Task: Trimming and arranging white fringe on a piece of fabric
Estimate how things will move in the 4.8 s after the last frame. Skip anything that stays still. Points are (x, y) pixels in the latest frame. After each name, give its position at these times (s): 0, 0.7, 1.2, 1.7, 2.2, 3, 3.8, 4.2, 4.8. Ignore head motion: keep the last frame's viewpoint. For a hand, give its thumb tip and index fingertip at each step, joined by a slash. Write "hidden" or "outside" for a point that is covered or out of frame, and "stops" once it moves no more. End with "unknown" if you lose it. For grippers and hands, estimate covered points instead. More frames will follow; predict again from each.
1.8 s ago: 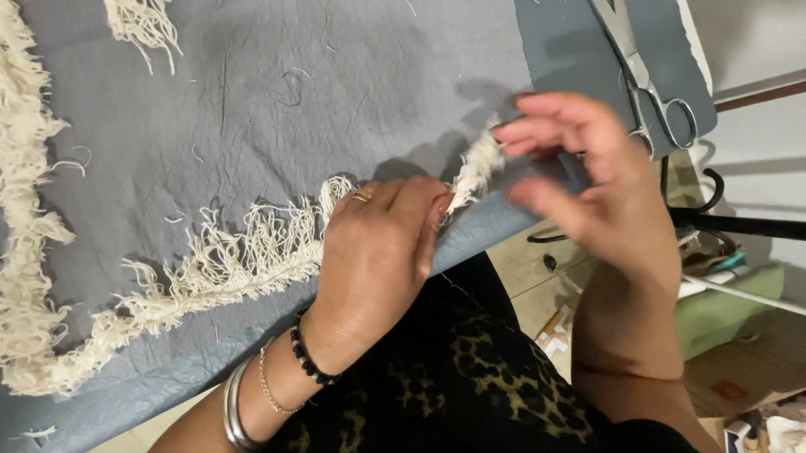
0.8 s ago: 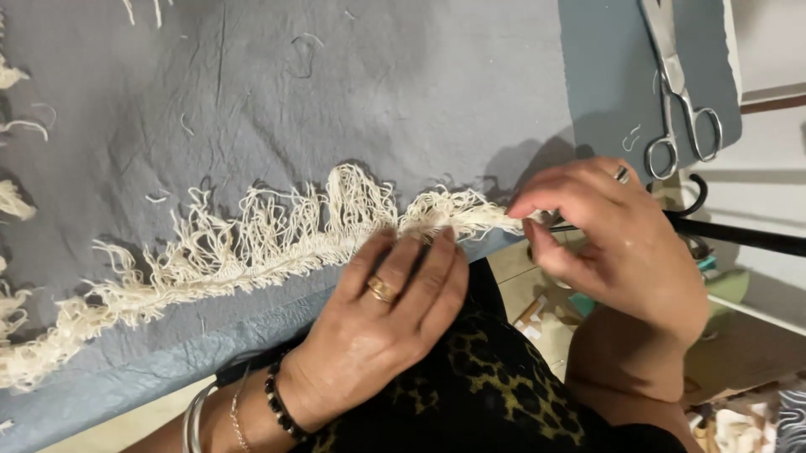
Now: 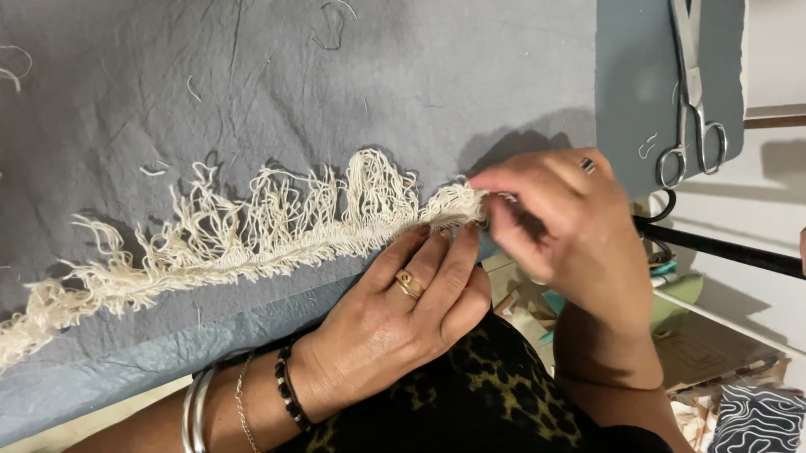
long white fringe strip: (229, 254) (231, 253) (238, 255) (256, 256) (258, 264) (275, 264) (243, 236) (211, 226) (196, 227)
left hand: (468, 290)/(474, 267) (478, 245)/(495, 235) (492, 216)/(501, 206) (490, 209)/(503, 201) (556, 224)/(503, 191) (494, 193)/(498, 179) (506, 214)/(508, 211) (497, 208)/(506, 193) (503, 196)/(514, 188)
right hand: (498, 197)/(480, 186) (537, 224)/(546, 201) (539, 223)/(542, 201) (543, 232)/(552, 177) (576, 197)/(580, 183) (512, 222)/(530, 154) (545, 208)/(556, 204) (534, 228)/(536, 204) (574, 177)/(569, 179)

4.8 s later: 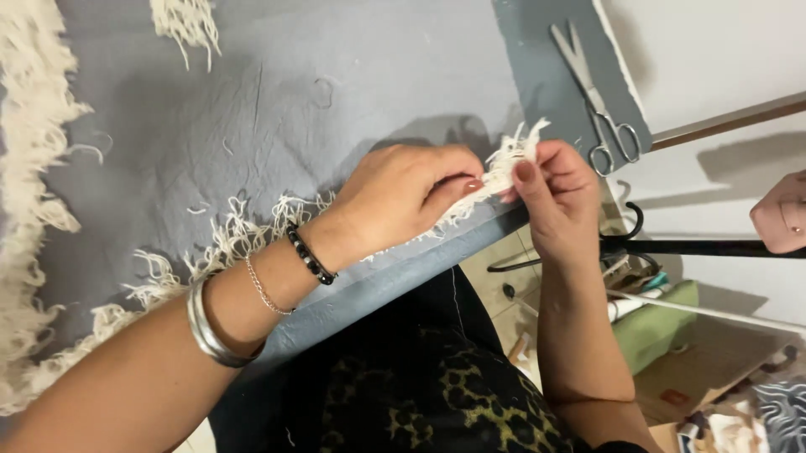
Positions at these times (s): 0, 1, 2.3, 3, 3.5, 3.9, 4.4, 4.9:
long white fringe strip: (237, 245) (229, 238) (244, 237) (245, 233) (246, 231) (247, 231) stops
left hand: (471, 180)/(478, 174) (467, 198)/(473, 186) (487, 212)/(484, 182) (457, 186)/(468, 179) (460, 178)/(467, 173) (464, 196)/(483, 188) (461, 190)/(476, 182) (475, 199)/(474, 197)
right hand: (522, 163)/(520, 168) (560, 145)/(560, 134) (490, 215)/(493, 207) (468, 199)/(475, 182) (502, 194)/(513, 194) (516, 187)/(541, 182) (519, 184)/(524, 189) (524, 187)/(531, 187)

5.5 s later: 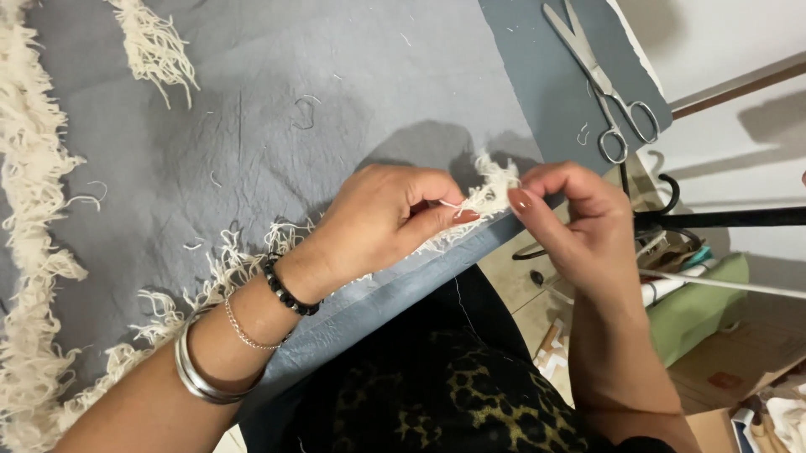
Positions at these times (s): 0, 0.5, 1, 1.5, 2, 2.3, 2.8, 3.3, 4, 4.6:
silver metal scissors: (602, 82) (602, 82) (602, 82) (602, 82) (602, 82) (597, 78) (596, 81) (621, 125) (520, 278) (621, 242)
left hand: (469, 210)/(442, 223) (460, 211)/(472, 199) (465, 208)/(465, 196) (478, 210)/(473, 213) (477, 217)/(477, 215) (474, 203)/(437, 227) (455, 223)/(451, 212) (461, 220)/(451, 219) (448, 220)/(467, 177) (453, 210)/(461, 203)
right hand: (514, 193)/(528, 204) (521, 206)/(524, 166) (532, 200)/(528, 190) (548, 212)/(541, 210) (540, 204)/(533, 194) (607, 106)/(611, 80) (610, 144)/(616, 105) (632, 190)/(633, 154) (504, 362)/(518, 334) (601, 317)/(573, 299)

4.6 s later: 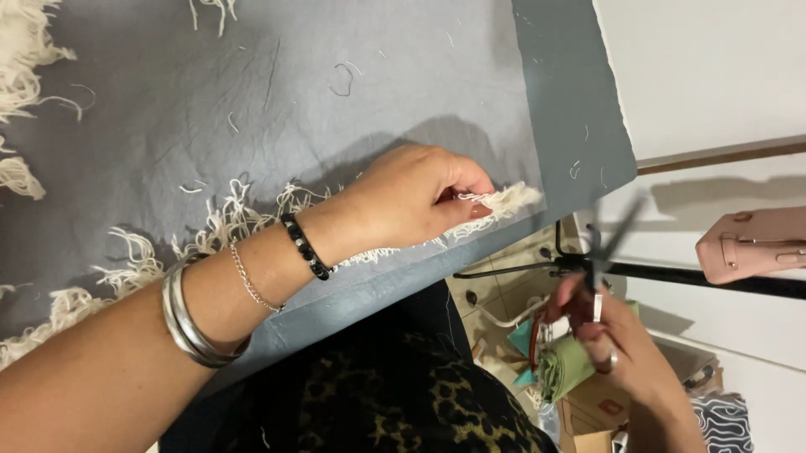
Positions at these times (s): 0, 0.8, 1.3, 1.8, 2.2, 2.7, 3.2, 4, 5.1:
long white fringe strip: (230, 220) (234, 219) (234, 221) (234, 222) (233, 224) (237, 223) (240, 224) (241, 223) (289, 223)
silver metal scissors: (597, 271) (514, 283) (507, 272) (505, 273) (503, 272) (502, 264) (501, 262) (592, 182) (600, 118)
left hand: (481, 210)/(488, 205) (491, 207)/(488, 197) (490, 221)/(478, 221) (489, 216)/(457, 222) (487, 214)/(440, 218) (488, 221)/(471, 229) (491, 223)/(475, 226) (485, 229)/(473, 228) (496, 230)/(503, 222)
right hand: (583, 331)/(555, 314) (499, 355)/(514, 343) (482, 341)/(505, 326) (487, 345)/(512, 327) (485, 344)/(512, 331) (487, 333)/(511, 319) (492, 337)/(503, 316) (572, 243)/(594, 212) (646, 230)/(653, 227)

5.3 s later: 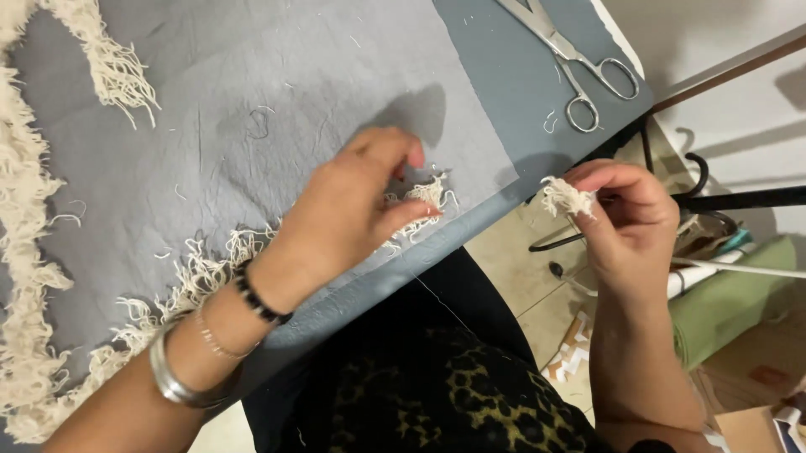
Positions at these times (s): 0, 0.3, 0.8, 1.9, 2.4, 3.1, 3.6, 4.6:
long white fringe strip: (205, 274) (213, 283) (202, 295) (183, 298) (196, 295) (205, 298) (186, 300) (187, 303)
small white fringe scrap: (567, 198) (623, 161) (511, 207) (499, 188) (568, 187) hidden hidden hidden
left hand: (431, 212)/(419, 173) (386, 236)/(416, 224) (394, 198)/(400, 195) (382, 201)/(395, 189) (426, 246)/(429, 234) (400, 282)/(393, 255) (375, 279)/(401, 241) (384, 302)/(400, 255)
right hand: (575, 194)/(581, 189) (630, 175)/(615, 150) (463, 205)/(467, 182) (464, 192)/(463, 188) (538, 192)/(551, 186) (439, 293)/(442, 234) (446, 201)/(435, 205) (402, 220)/(412, 195)

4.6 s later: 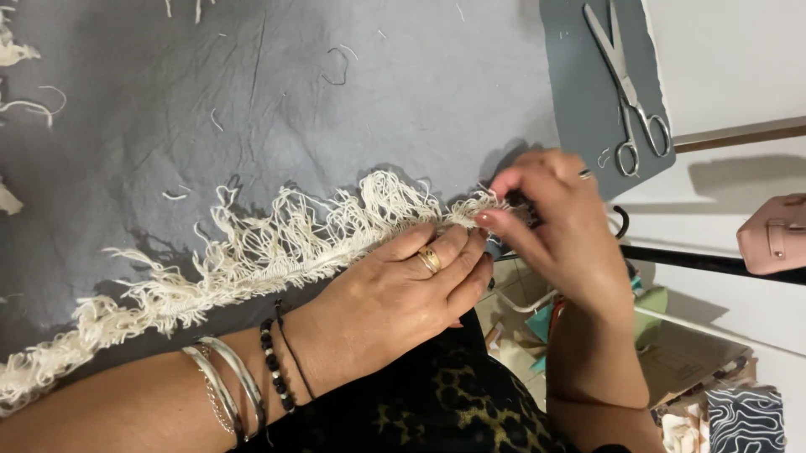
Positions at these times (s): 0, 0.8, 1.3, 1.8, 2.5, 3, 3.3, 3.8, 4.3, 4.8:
long white fringe strip: (249, 268) (251, 268) (257, 264) (261, 260) (245, 266) (251, 274) (261, 272) (265, 268) (295, 260) (355, 271)
left hand: (467, 304)/(485, 256) (471, 306)/(491, 246) (472, 295)/(494, 254) (468, 342)/(489, 322) (457, 425)/(462, 388) (137, 388)/(174, 329) (122, 368)/(153, 327) (159, 333)/(133, 304) (177, 341)/(176, 329) (234, 355)/(258, 326)
right hand: (480, 217)/(492, 193) (487, 218)/(495, 188) (508, 211)/(501, 201) (509, 239)/(509, 222) (511, 244)/(512, 201) (531, 205)/(537, 206) (548, 194)/(566, 196) (517, 218)/(530, 207) (557, 186)/(566, 176) (600, 171)/(610, 153)

